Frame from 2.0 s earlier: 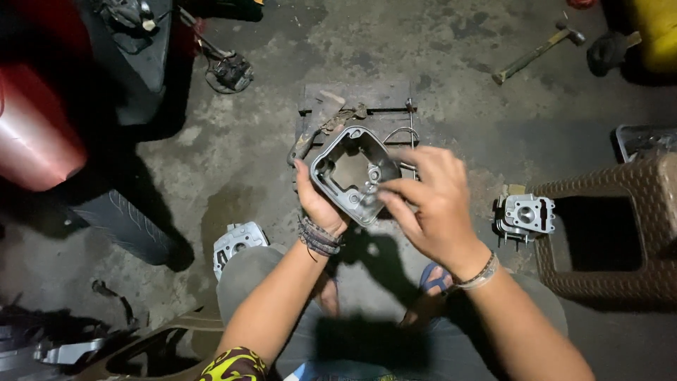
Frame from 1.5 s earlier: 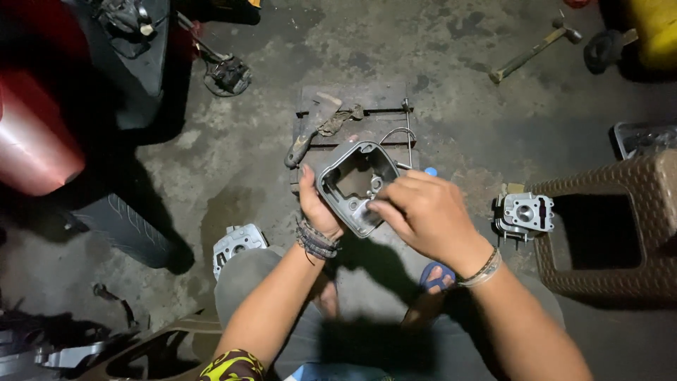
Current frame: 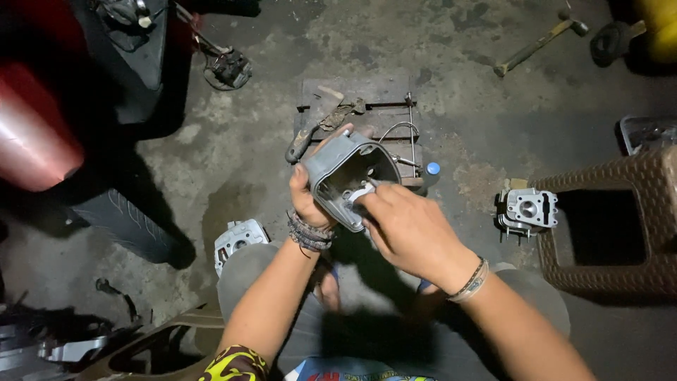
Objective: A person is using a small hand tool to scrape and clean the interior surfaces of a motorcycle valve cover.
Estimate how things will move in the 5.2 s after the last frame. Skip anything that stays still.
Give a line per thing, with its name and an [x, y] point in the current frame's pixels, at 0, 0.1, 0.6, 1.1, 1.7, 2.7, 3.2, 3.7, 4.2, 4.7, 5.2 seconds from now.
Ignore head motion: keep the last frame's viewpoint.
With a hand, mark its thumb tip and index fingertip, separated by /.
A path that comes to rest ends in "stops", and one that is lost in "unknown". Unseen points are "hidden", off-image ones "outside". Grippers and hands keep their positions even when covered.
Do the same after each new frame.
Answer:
grey metal valve cover: [352, 180] [352, 179] [349, 180] [363, 185] [372, 189] [365, 186] [367, 186] [370, 186] [374, 187] [373, 186] [373, 192]
small dark scraping tool: [363, 193] [362, 194] [374, 187] [362, 205] [367, 208] [373, 202] [372, 203] [368, 213] [377, 202] [381, 203] [382, 214]
left hand: [296, 167]/[349, 124] [295, 167]/[346, 124] [294, 168]/[346, 127] [320, 172]/[361, 137] [338, 168]/[370, 149] [324, 173]/[369, 139] [323, 172]/[373, 137] [333, 173]/[374, 141] [339, 172]/[377, 147] [330, 159]/[362, 141] [332, 161]/[369, 148]
right hand: [367, 223]/[365, 211] [370, 222]/[368, 210] [379, 213]/[382, 209] [369, 208]/[377, 209] [376, 214]/[383, 213] [383, 219]/[387, 217] [384, 215]/[384, 213] [376, 228]/[377, 225] [389, 211]/[392, 210] [389, 219]/[390, 210] [388, 225]/[382, 209]

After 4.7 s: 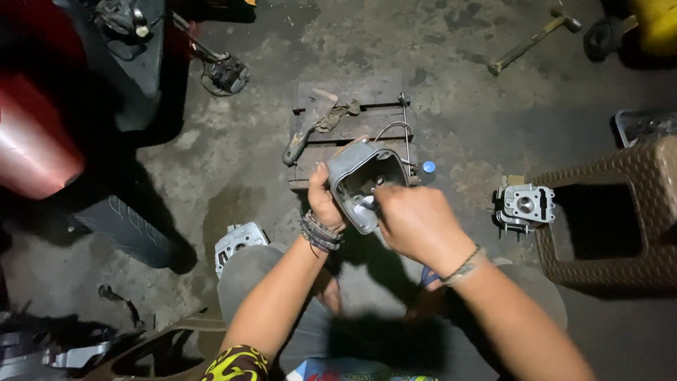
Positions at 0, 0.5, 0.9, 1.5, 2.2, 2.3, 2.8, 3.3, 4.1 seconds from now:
small dark scraping tool: [374, 201] [375, 212] [362, 211] [366, 209] [371, 206] [367, 203] [354, 202] [370, 209] [359, 204]
left hand: [323, 159]/[354, 140] [325, 161]/[361, 147] [315, 155]/[354, 142] [333, 176]/[367, 149] [314, 169]/[364, 136] [312, 168]/[365, 134] [324, 178]/[360, 141] [313, 166]/[359, 134] [315, 167]/[362, 138]
right hand: [383, 216]/[384, 207] [381, 222]/[375, 207] [374, 224]/[371, 218] [372, 215]/[373, 215] [381, 213]/[385, 215] [379, 211]/[383, 212] [373, 217]/[363, 216] [383, 217]/[382, 217] [374, 217]/[372, 215]

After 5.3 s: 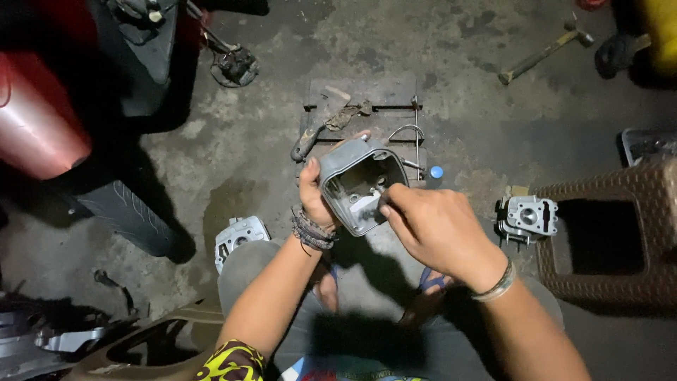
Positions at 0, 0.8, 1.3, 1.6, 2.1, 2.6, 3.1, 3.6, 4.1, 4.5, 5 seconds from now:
grey metal valve cover: [363, 185] [363, 183] [367, 186] [371, 182] [367, 181] [370, 176] [375, 175] [370, 177] [369, 176] [372, 171] [377, 170]
small dark scraping tool: [381, 203] [389, 201] [371, 210] [383, 197] [398, 194] [378, 200] [402, 176] [379, 185] [395, 178] [404, 172] [431, 146]
left hand: [315, 152]/[355, 131] [317, 149]/[357, 139] [335, 176]/[360, 152] [327, 155]/[359, 138] [322, 147]/[358, 131] [330, 151]/[354, 137] [324, 162]/[339, 157] [343, 151]/[357, 136] [339, 147]/[355, 135] [320, 152]/[336, 147] [332, 141]/[364, 142]
right hand: [392, 214]/[400, 215] [395, 217]/[401, 214] [376, 222]/[378, 214] [390, 214]/[394, 210] [404, 212]/[413, 207] [380, 211]/[390, 212] [405, 185]/[416, 179] [388, 190]/[398, 192] [398, 184]/[409, 181] [401, 184]/[412, 179] [429, 155]/[445, 156]

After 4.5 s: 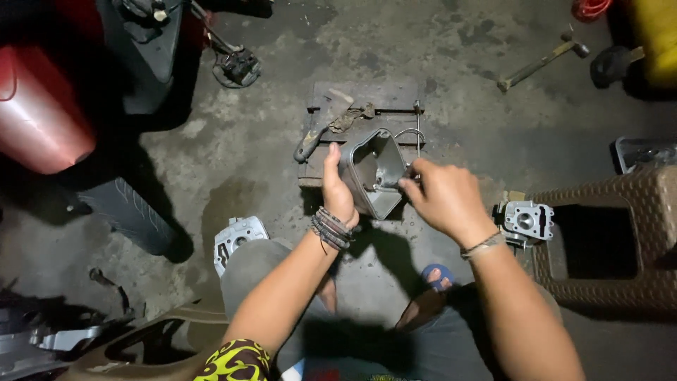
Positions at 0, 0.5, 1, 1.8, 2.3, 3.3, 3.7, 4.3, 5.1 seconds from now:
grey metal valve cover: [374, 174] [381, 172] [397, 184] [407, 190] [408, 195] [419, 206] [410, 204] [412, 199] [408, 222]
small dark scraping tool: [407, 175] [435, 150] [426, 159] [418, 166] [422, 166] [429, 173] [417, 173] [465, 137] [420, 175]
left hand: [324, 154]/[339, 149] [338, 142]/[369, 145] [357, 143]/[395, 154] [375, 149]/[407, 161] [379, 153]/[412, 168] [395, 163]/[424, 174] [384, 162]/[412, 173] [382, 156]/[415, 167] [395, 166]/[424, 176]
right hand: [405, 186]/[415, 181] [433, 158]/[448, 159] [426, 165]/[435, 158] [423, 170]/[425, 162] [431, 155]/[435, 156] [430, 176]/[430, 170] [421, 177]/[419, 171] [474, 137]/[463, 129] [427, 182]/[421, 171]

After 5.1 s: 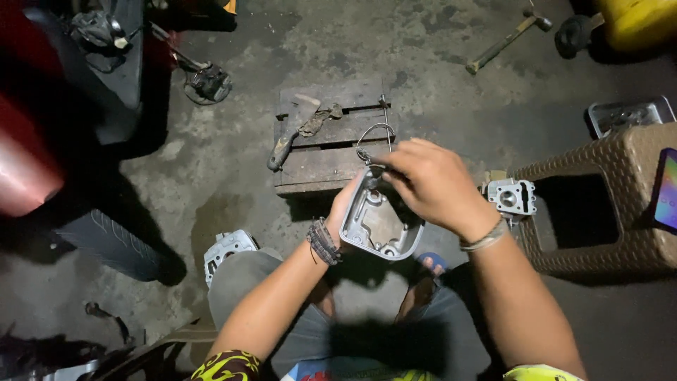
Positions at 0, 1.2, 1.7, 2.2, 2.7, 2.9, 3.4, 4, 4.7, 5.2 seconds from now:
grey metal valve cover: [382, 216] [387, 211] [365, 193] [346, 182] [335, 181] [340, 178] [336, 181] [331, 179] [331, 185] [332, 185]
small dark scraping tool: [380, 169] [386, 162] [368, 164] [355, 192] [348, 202] [321, 194] [350, 196] [350, 187] [356, 202] [346, 205]
left hand: [363, 162]/[392, 168] [364, 160]/[391, 170] [333, 167]/[357, 162] [305, 154]/[329, 139] [293, 162]/[327, 132] [303, 162]/[333, 139] [294, 165]/[323, 127] [289, 165]/[312, 129] [287, 179]/[316, 132] [296, 184]/[323, 135]
right hand: [387, 175]/[380, 165] [391, 163]/[385, 154] [372, 169]/[369, 159] [352, 199]/[358, 200] [357, 218]/[357, 215] [333, 205]/[335, 203] [356, 215]/[358, 216] [365, 200]/[366, 196] [360, 213]/[364, 212] [358, 211]/[361, 215]

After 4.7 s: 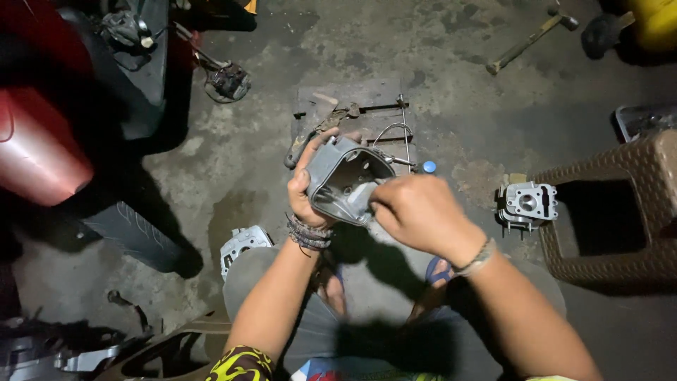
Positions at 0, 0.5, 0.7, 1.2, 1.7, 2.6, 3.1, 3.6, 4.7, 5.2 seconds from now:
small dark scraping tool: [372, 199] [363, 202] [364, 202] [367, 204] [381, 187] [384, 198] [383, 192] [367, 209] [361, 193] [362, 195]
left hand: [305, 174]/[336, 128] [314, 179]/[343, 132] [323, 181]/[350, 134] [316, 174]/[346, 130] [317, 170]/[340, 131] [317, 173]/[344, 131] [309, 171]/[341, 127] [313, 174]/[348, 133] [321, 181]/[347, 134] [313, 174]/[341, 132]
right hand: [377, 210]/[381, 210] [375, 208]/[377, 212] [374, 203]/[371, 208] [378, 210]/[375, 213] [391, 202]/[393, 204] [391, 212]/[393, 205] [383, 200]/[399, 207] [371, 215]/[375, 217] [369, 197]/[372, 196] [370, 200]/[371, 198]

